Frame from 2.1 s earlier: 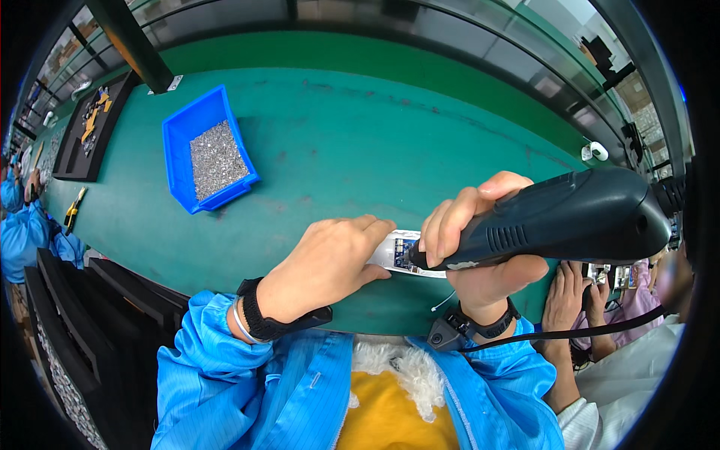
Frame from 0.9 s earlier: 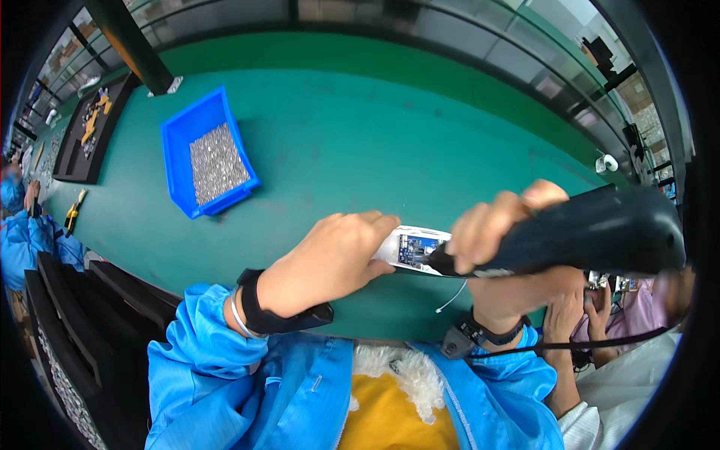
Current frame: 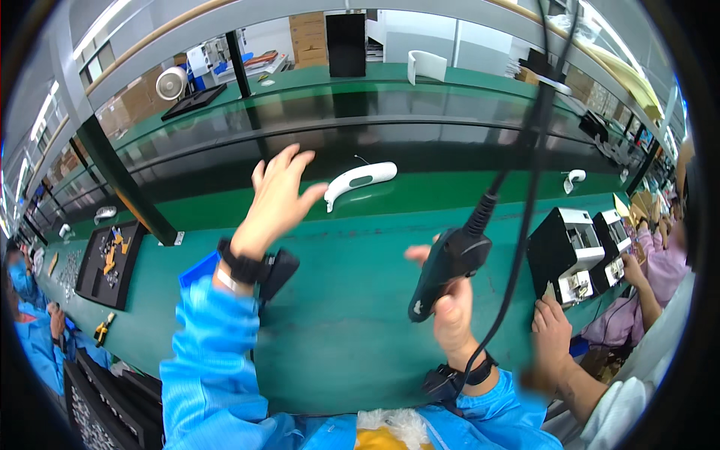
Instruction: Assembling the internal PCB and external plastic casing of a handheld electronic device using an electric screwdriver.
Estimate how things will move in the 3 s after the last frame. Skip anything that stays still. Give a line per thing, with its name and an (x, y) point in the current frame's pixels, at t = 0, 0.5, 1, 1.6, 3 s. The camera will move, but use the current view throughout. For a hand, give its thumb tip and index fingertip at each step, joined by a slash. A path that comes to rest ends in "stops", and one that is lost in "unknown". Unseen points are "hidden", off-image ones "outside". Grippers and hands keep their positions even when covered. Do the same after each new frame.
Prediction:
black electric screwdriver: (450, 268) (492, 248) stops
left hand: (322, 191)/(310, 157) (317, 308)/(309, 278) (132, 274)/(125, 272) (123, 292)/(122, 291) (314, 449)/(279, 409)
right hand: (454, 305)/(446, 241) (556, 233)/(551, 211) (539, 228)/(534, 216) (512, 225)/(510, 220) (489, 240)/(486, 238)

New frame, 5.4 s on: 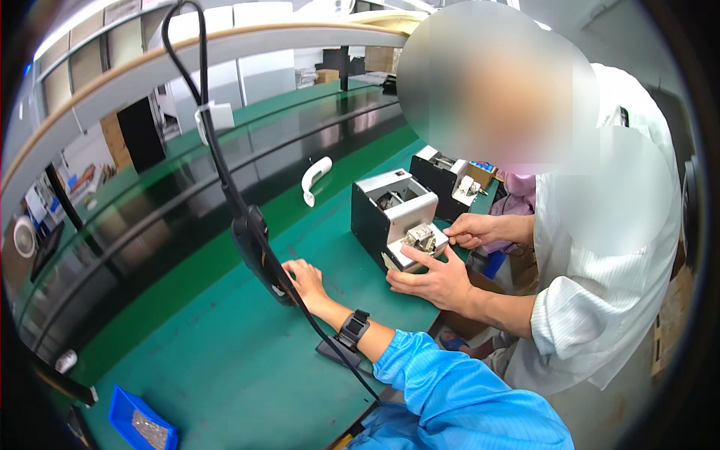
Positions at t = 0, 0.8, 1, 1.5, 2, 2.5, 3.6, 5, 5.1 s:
black electric screwdriver: (259, 253) (259, 253) (259, 253) (259, 253) (259, 253) (259, 253) (282, 272) stops
white plastic casing with circuit board: (65, 361) (65, 361) (65, 361) (65, 361) (65, 361) (65, 361) (114, 319) (254, 413) (254, 413)
right hand: (278, 271)/(282, 270) (281, 267)/(286, 267) (282, 267)/(286, 267) (311, 257)/(305, 259) (308, 256)/(307, 257) (296, 261)/(298, 263) (284, 310)/(278, 285) (278, 302)/(275, 265) (276, 302)/(273, 264)

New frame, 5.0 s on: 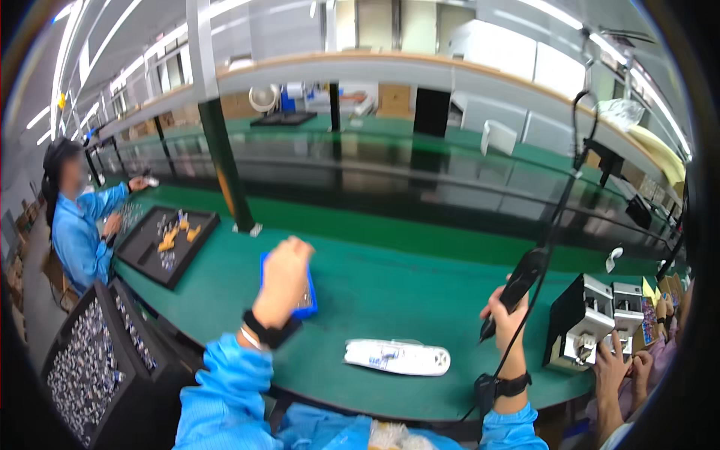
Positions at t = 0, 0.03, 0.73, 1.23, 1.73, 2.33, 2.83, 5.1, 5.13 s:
black electric screwdriver: (515, 288) (516, 288) (522, 289) (530, 300) (508, 309) (508, 306) (500, 307) (473, 305) (471, 305)
left hand: (304, 262)/(309, 254) (297, 264)/(300, 257) (291, 285)/(288, 285) (331, 299)/(330, 296) (405, 359)/(403, 353) (399, 354)/(401, 351) (386, 350)/(391, 344) (369, 369)/(371, 315) (368, 369)/(371, 319)
right hand: (489, 305)/(506, 282) (489, 303)/(506, 280) (494, 297)/(496, 276) (525, 313)/(491, 281) (493, 328)/(451, 281) (505, 317)/(457, 271) (482, 321)/(442, 280) (448, 324)/(409, 287) (443, 323)/(407, 288)

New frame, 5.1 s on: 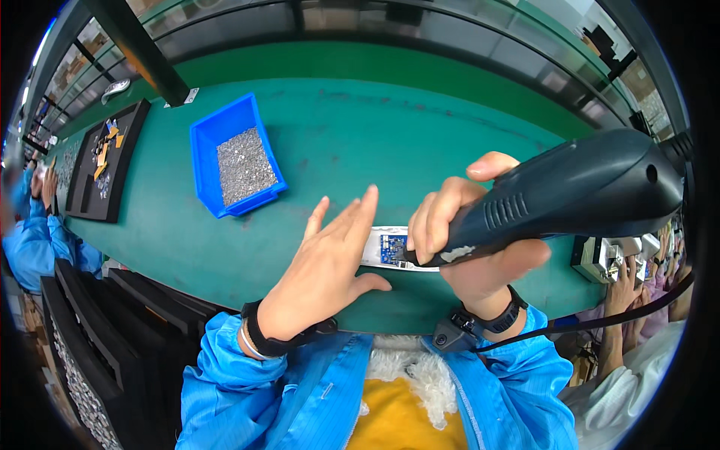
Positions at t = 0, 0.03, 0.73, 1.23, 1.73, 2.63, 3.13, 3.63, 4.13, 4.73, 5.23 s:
black electric screwdriver: (551, 197) (548, 195) (509, 204) (600, 169) (572, 172) (550, 170) (529, 163) (558, 182) (555, 213) (567, 205) (575, 193)
white plastic casing with circuit board: (391, 249) (391, 249) (386, 252) (419, 215) (405, 70) (448, 74) stops
left hand: (380, 277)/(375, 193) (378, 277)/(376, 199) (375, 277)/(377, 234) (378, 224)/(384, 182) (382, 52)/(361, 42) (253, 156)/(253, 154) (270, 148)/(262, 148) (441, 257)/(440, 245) (457, 256)/(454, 246) (455, 239)/(452, 229) (395, 183)/(409, 173)
right hand: (562, 262)/(463, 154) (555, 261)/(457, 154) (480, 281)/(410, 184) (600, 210)/(534, 131) (557, 190)/(540, 159) (533, 187)/(515, 161) (511, 184)/(509, 157) (555, 219)/(516, 160) (548, 246)/(509, 174) (555, 237)/(523, 175) (575, 217)/(544, 166)

